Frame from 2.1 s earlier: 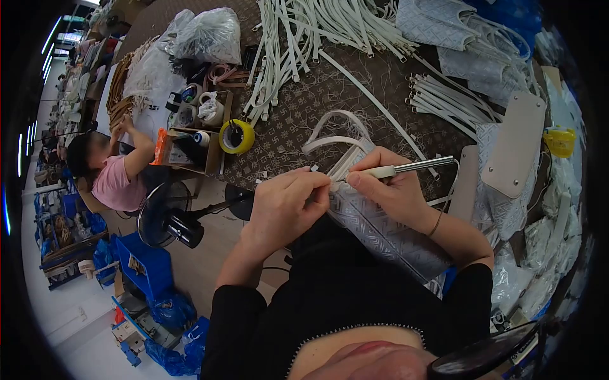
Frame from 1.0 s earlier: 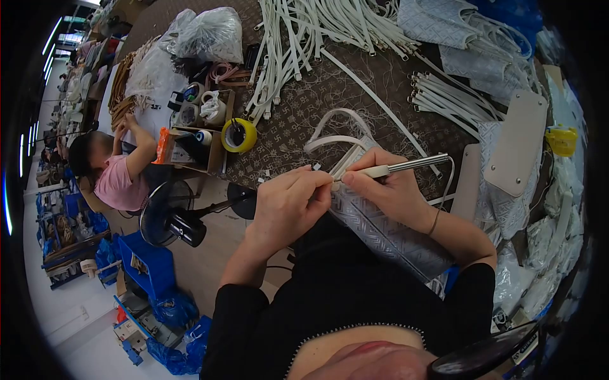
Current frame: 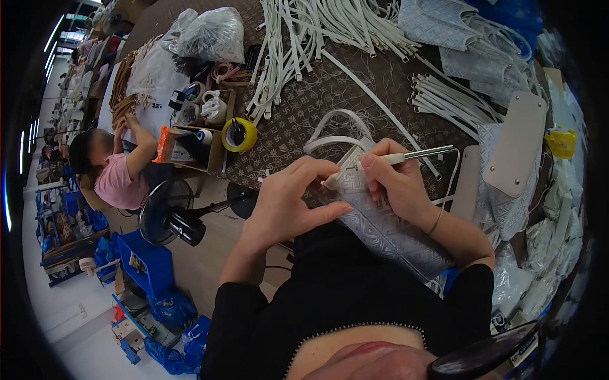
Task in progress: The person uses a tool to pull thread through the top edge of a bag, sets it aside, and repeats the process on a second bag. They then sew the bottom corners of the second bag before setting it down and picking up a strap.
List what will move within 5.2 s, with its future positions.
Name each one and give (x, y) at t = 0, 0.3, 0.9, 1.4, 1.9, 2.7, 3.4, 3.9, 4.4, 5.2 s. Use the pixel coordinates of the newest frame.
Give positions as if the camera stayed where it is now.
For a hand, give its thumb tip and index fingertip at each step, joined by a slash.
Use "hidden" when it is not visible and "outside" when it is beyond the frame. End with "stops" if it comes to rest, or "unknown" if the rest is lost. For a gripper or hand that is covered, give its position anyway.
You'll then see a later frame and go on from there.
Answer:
grey patterned handbag with beige base: (388, 226) (388, 223) (386, 221) (383, 221) (381, 224) (378, 226) (375, 227) (386, 208) (323, 128) (363, 192)
corded cream and metal pen tool: (407, 156) (419, 157) (416, 162) (401, 163) (394, 164) (392, 165) (390, 166) (492, 150) (513, 193) (418, 215)
left hand: (344, 203)/(335, 170) (347, 195)/(332, 173) (322, 172)/(325, 175) (320, 180)/(326, 185) (320, 183)/(324, 183) (319, 179)/(326, 186) (309, 176)/(320, 185) (316, 153)/(327, 160) (262, 159)/(275, 150) (241, 160)/(241, 158)
right hand: (366, 157)/(369, 167) (383, 151)/(384, 162) (378, 161)/(377, 167) (355, 172)/(360, 172) (348, 175)/(355, 175) (347, 177)/(351, 176) (347, 178)/(350, 177) (469, 130)/(461, 142) (523, 197)/(513, 199) (385, 204)/(391, 201)

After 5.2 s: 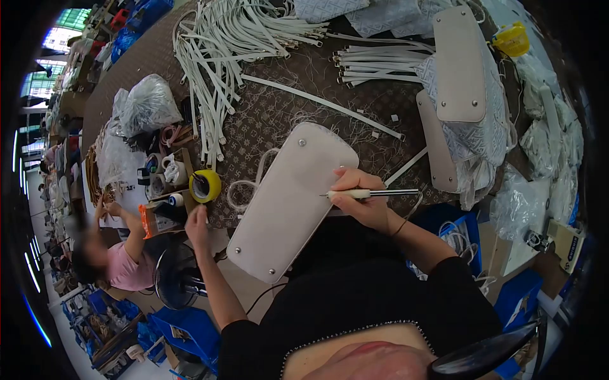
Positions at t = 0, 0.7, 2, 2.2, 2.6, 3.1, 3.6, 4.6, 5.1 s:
grey patterned handbag with beige base: (291, 201) (297, 190) (314, 187) (314, 187) (303, 196) (306, 191) (306, 188) (303, 181) (304, 182)
corded cream and metal pen tool: (371, 193) (384, 183) (417, 174) (415, 172) (413, 171) (411, 166) (403, 161) (385, 156) (384, 158)
left hand: (210, 208)/(211, 207) (330, 157)/(333, 145) (325, 177)/(322, 177) (283, 223)/(281, 215) (327, 178)/(309, 157) (333, 172)/(320, 164) (330, 165)/(319, 167) (330, 165)/(326, 168) (326, 166)/(325, 167)
right hand: (332, 198)/(336, 192) (346, 194)/(347, 188) (396, 170)/(390, 171) (395, 169)/(390, 170) (394, 168)/(389, 170) (389, 163)/(382, 165) (377, 157)/(373, 158) (350, 154)/(356, 160) (350, 155)/(356, 161)

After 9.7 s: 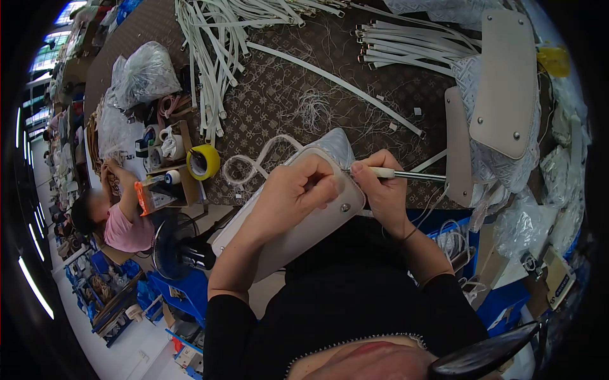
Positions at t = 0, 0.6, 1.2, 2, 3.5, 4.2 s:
left hand: (330, 181)/(327, 183) (334, 182)/(329, 185) (284, 157)/(290, 145) (336, 165)/(338, 157) (332, 138)/(336, 138) (344, 155)/(341, 153)
right hand: (354, 166)/(358, 170) (356, 166)/(358, 170) (364, 159)/(368, 170) (371, 156)/(373, 167) (361, 162)/(361, 161) (361, 164)/(363, 161)

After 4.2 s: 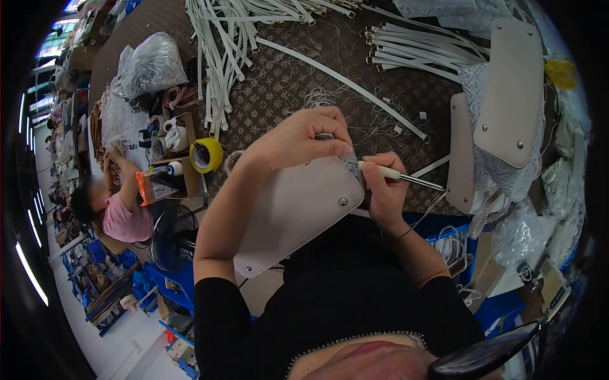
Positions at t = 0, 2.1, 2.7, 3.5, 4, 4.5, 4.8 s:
grey patterned handbag with beige base: (299, 205) (294, 207) (301, 199) (277, 212) (155, 26) (581, 190) (545, 163)
corded cream and metal pen tool: (400, 176) (393, 171) (424, 169) (442, 239) (443, 282) (452, 285) (461, 288)
left hand: (349, 154)/(346, 153) (351, 154)/(341, 151) (314, 241)/(278, 145) (275, 228)/(253, 170) (21, 178)/(32, 102) unknown
right hand: (366, 164)/(367, 162) (358, 163)/(359, 160) (407, 152)/(399, 155) (428, 217)/(421, 219) (443, 264)/(436, 264) (442, 274)/(442, 273) (455, 277)/(454, 275)

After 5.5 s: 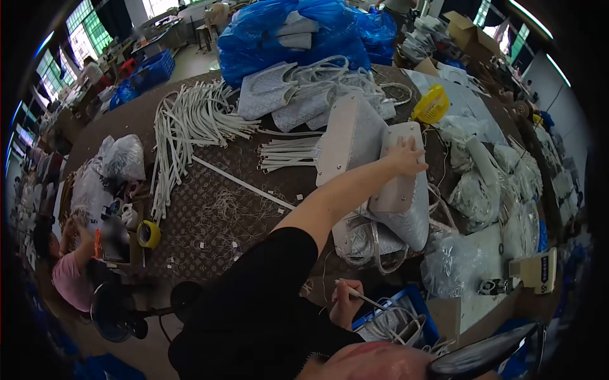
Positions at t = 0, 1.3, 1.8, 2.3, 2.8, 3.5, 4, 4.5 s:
grey patterned handbag with beige base: (400, 185) (414, 200) stops
corded cream and metal pen tool: (360, 295) (362, 281) (320, 259) (257, 258) (208, 259) (248, 270) (233, 286) (241, 273)
left hand: (423, 163)/(420, 152) (380, 181)/(382, 173) (369, 345)/(390, 333) (330, 352)/(344, 347) (279, 350)/(297, 343) (230, 315)/(236, 319) (210, 267)/(229, 265) (227, 253)/(237, 253)
right hand: (338, 283)/(339, 284) (342, 268)/(340, 271) (297, 253)/(300, 256) (236, 252)/(241, 256) (191, 254)/(196, 259) (227, 257)/(229, 252) (214, 272)/(218, 265) (264, 274)/(264, 267)

